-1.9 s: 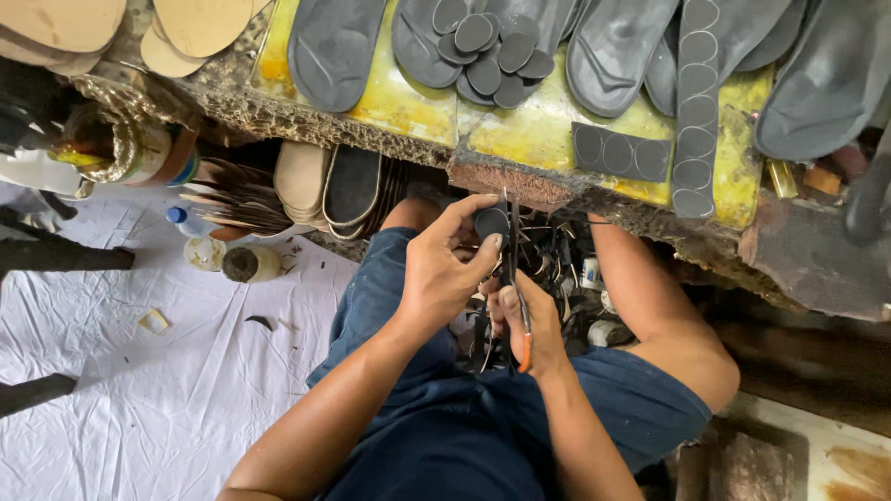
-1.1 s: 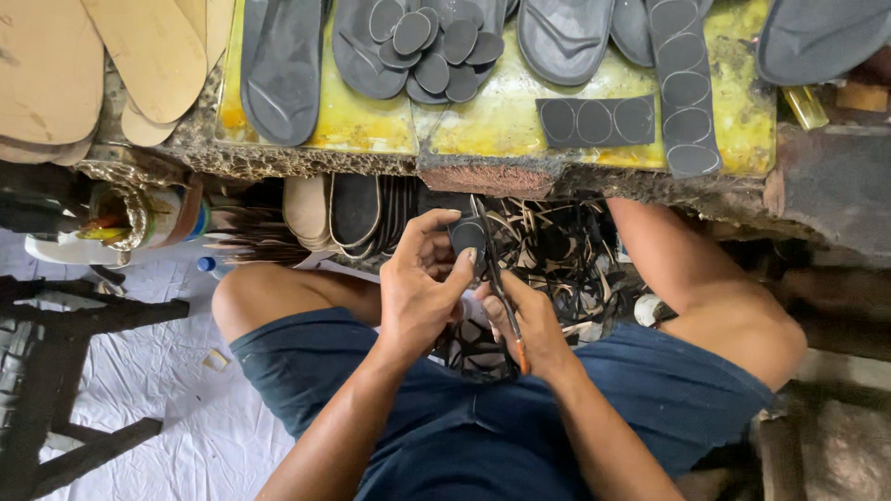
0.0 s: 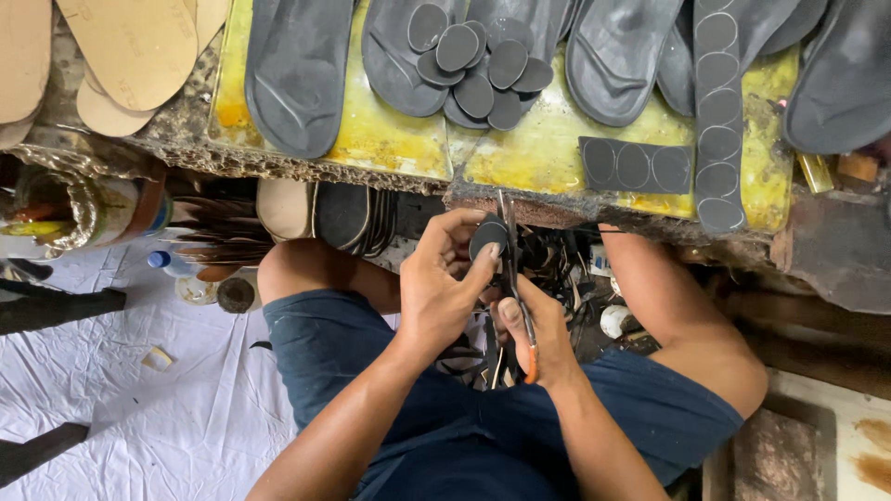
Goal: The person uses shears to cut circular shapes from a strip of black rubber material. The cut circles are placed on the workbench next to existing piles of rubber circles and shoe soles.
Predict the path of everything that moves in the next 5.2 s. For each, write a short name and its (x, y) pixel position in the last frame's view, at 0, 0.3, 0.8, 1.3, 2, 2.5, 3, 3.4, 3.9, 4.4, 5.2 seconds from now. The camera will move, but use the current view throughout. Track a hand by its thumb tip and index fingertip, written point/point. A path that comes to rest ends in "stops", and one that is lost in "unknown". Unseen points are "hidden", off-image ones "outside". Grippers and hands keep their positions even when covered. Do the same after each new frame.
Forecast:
shears with orange handle: (512, 278) (511, 274) (508, 278) (511, 274) (510, 284) (506, 294) (523, 298) (512, 331) (599, 319) (565, 318) (528, 268)
black rubber disc: (489, 242) (485, 242) (477, 240) (485, 241) (477, 240) (472, 240) (471, 208) (475, 59) stops
short black rubber strip marked with circles: (635, 166) (635, 166) (635, 166) (635, 166) (635, 166) (635, 166) (635, 166) (635, 166) (636, 169) (624, 168) (560, 203)
left hand: (485, 250)/(472, 208) (487, 249)/(481, 217) (478, 245)/(480, 209) (478, 246)/(476, 220) (466, 248)/(460, 214) (463, 247)/(460, 219) (460, 205)/(463, 177) (492, 39)/outside (601, 195)/(586, 159) (578, 164)/(575, 151) (514, 220)/(503, 183)
right hand: (497, 297)/(483, 305) (500, 289)/(483, 292) (490, 301)/(474, 298) (495, 299)/(477, 298) (499, 308)/(484, 305) (498, 315)/(480, 312) (517, 324)/(486, 315) (507, 350)/(489, 350) (588, 333)/(555, 319) (552, 331)/(525, 325) (516, 285)/(494, 273)

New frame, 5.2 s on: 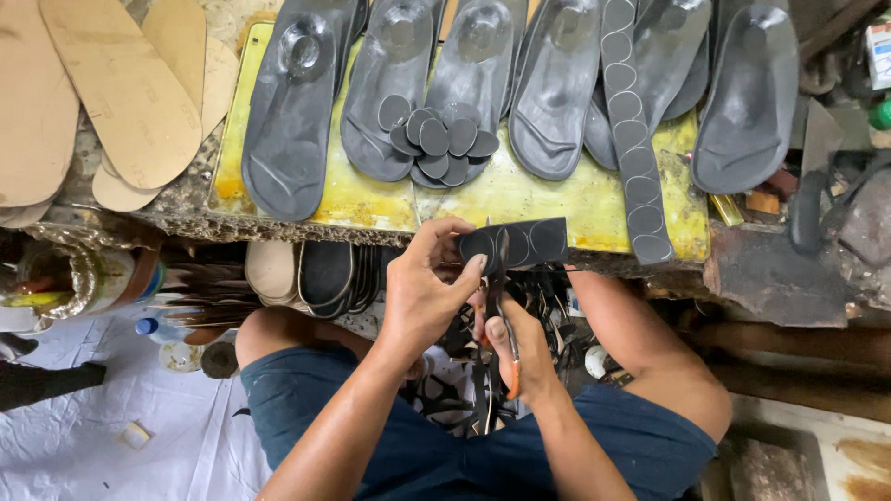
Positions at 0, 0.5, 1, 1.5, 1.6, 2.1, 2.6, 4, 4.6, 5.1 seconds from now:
shears with orange handle: (496, 303) (493, 307) (495, 303) (499, 297) (499, 298) (498, 298) (499, 303) (500, 305) (502, 311) (495, 323)
short black rubber strip marked with circles: (514, 244) (526, 225) stops
black rubber disc: hidden (471, 241) (473, 240) (479, 251) (479, 252) (478, 260) (477, 264) (472, 271) (473, 277) (469, 285)
left hand: (477, 261)/(465, 230) (472, 256)/(460, 220) (477, 258)/(463, 222) (482, 269)/(469, 232) (481, 269)/(468, 232) (478, 274)/(473, 236) (474, 277)/(467, 235) (462, 275)/(464, 248) (462, 279)/(469, 252) (469, 288)/(462, 262)
right hand: (484, 319)/(467, 312) (485, 325)/(464, 309) (485, 321)/(466, 322) (488, 308)/(473, 321) (486, 307)/(472, 318) (490, 312)/(474, 317) (496, 314)/(479, 320) (492, 327)/(473, 325) (497, 326)/(479, 329) (488, 328)/(467, 338)

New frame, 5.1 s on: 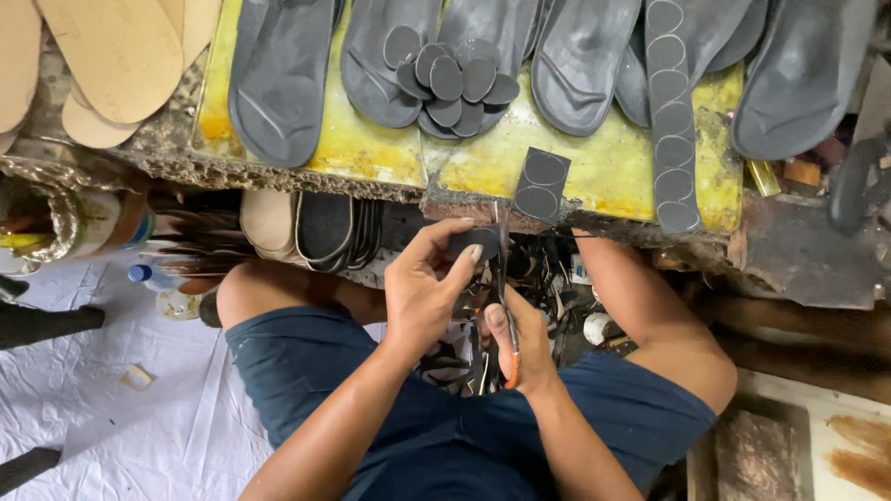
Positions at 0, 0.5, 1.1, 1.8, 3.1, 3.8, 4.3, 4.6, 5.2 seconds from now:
shears with orange handle: (501, 288) (502, 293) (501, 299) (500, 306) (502, 325) (503, 346) (512, 315) (508, 304) (504, 298)
black rubber disc: (476, 246) (476, 258) (472, 257) (472, 253) (474, 266) (477, 289) (488, 279) (484, 272) (474, 256)
left hand: (476, 250)/(470, 221) (475, 263)/(473, 238) (471, 262)/(457, 234) (465, 255)/(461, 223) (467, 272)/(459, 237) (471, 302)/(468, 266) (486, 286)/(487, 246) (479, 276)/(480, 248) (464, 263)/(463, 233)
right hand: (494, 294)/(471, 302) (491, 308)/(470, 309) (491, 318)/(470, 311) (496, 326)/(473, 322) (492, 341)/(472, 336) (484, 370)/(476, 372) (501, 329)/(484, 319) (496, 321)/(477, 316) (496, 324)/(479, 308)

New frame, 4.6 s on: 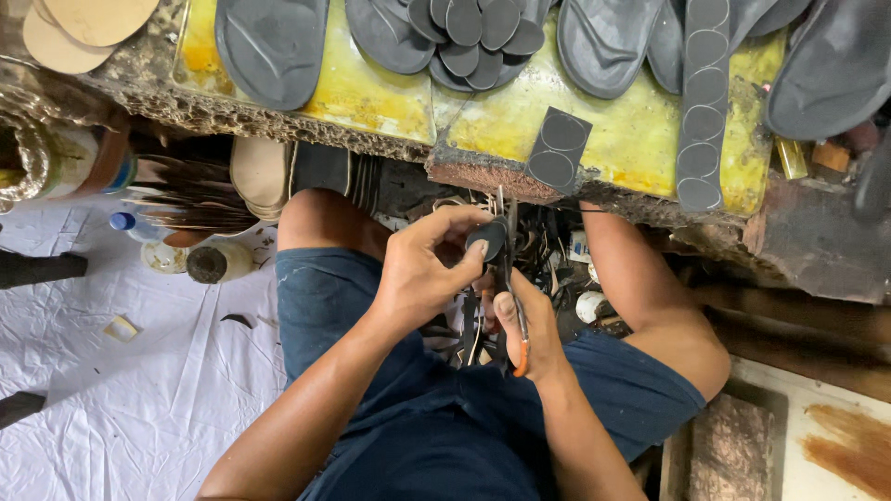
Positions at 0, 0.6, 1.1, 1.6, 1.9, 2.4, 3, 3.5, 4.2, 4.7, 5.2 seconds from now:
shears with orange handle: (508, 276) (504, 270) (504, 270) (501, 276) (502, 281) (515, 286) (519, 299) (535, 296) (520, 232) (535, 225) (525, 228)
short black rubber strip marked with circles: (558, 147) (558, 147) (558, 147) (558, 147) (558, 147) (558, 147) (558, 147) (557, 152) (531, 172) (569, 139) (569, 139)
black rubber disc: (486, 241) (477, 223) (475, 228) (472, 224) (468, 221) (472, 213) (497, 4) outside stops
left hand: (481, 243)/(484, 215) (466, 229)/(467, 197) (466, 227)/(473, 206) (461, 216)/(450, 193) (460, 213)/(448, 190) (464, 196)/(461, 176) (515, 12)/outside (563, 161)/(565, 108) (505, 162)/(496, 151) (510, 142)/(501, 132) (504, 142)/(494, 133)
right hand: (495, 292)/(475, 286) (494, 295)/(477, 278) (500, 295)/(479, 292) (486, 298)/(477, 305) (490, 304)/(478, 308) (496, 302)/(478, 311) (507, 315)/(488, 314) (523, 305)/(499, 306) (504, 252)/(487, 235) (516, 239)/(497, 248) (516, 243)/(492, 245)

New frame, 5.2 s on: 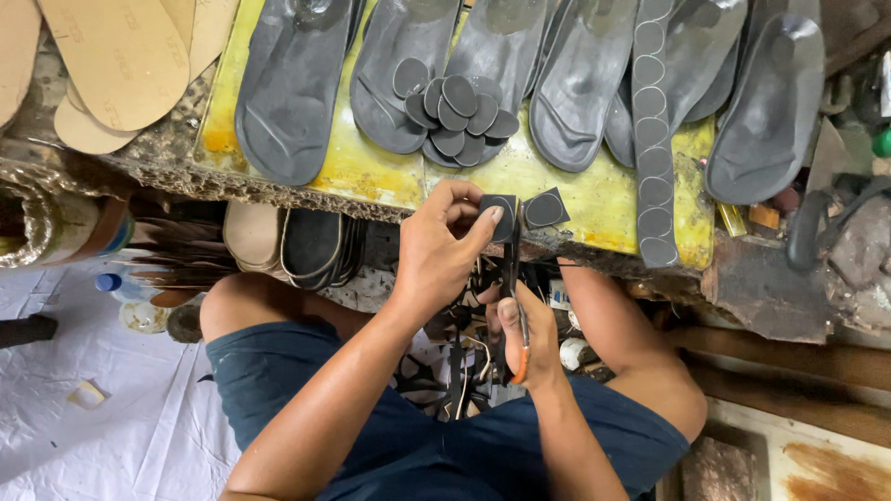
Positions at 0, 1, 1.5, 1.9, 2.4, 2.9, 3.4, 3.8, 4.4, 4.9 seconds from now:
shears with orange handle: (511, 285) (516, 292) (508, 293) (506, 296) (503, 292) (501, 298) (499, 304) (498, 303) (496, 308) (486, 313)
black rubber disc: (497, 217) (499, 240) (489, 254) (477, 253) (476, 260) (470, 252) (465, 246) (470, 260) (465, 253) (463, 263)
left hand: (490, 212)/(481, 204) (492, 233)/(488, 213) (489, 248)/(483, 226) (480, 246)/(482, 223) (479, 261)/(479, 236) (470, 256)/(465, 223) (462, 249)/(450, 222) (467, 257)/(462, 231) (462, 254)/(463, 228) (463, 264)/(457, 236)
right hand: (503, 300)/(480, 301) (507, 310)/(486, 311) (500, 314)/(475, 308) (499, 318)/(478, 317) (487, 314)/(471, 293) (492, 321)/(472, 319) (490, 328)/(472, 326) (488, 323)/(470, 321) (493, 333)/(473, 325) (471, 335)/(456, 328)

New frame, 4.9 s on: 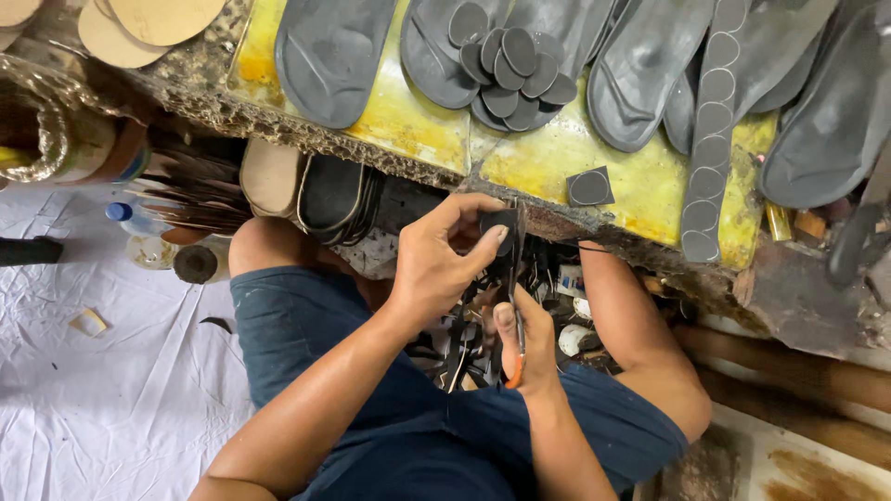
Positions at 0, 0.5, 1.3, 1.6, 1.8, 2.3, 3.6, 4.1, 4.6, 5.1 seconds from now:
shears with orange handle: (511, 285) (515, 281) (522, 281) (521, 284) (524, 283) (527, 288) (526, 287) (533, 293) (521, 325) (553, 321)
black rubber disc: (497, 230) (498, 231) (505, 235) (504, 234) (505, 239) (507, 242) (507, 236) (506, 231) (499, 25) (509, 47)
left hand: (497, 230)/(494, 200) (497, 231)/(492, 193) (507, 235)/(512, 203) (505, 231)/(506, 198) (508, 237)/(510, 216) (513, 242)/(518, 218) (508, 240)/(504, 209) (507, 232)/(509, 202) (516, 16)/outside (590, 211)/(587, 179)
right hand: (494, 305)/(476, 296) (505, 304)/(484, 292) (503, 305)/(488, 295) (506, 310)/(492, 297) (507, 308)/(493, 293) (518, 316)/(500, 306) (519, 314)/(499, 304) (529, 310)/(498, 307) (516, 336)/(491, 334) (542, 336)/(511, 326)

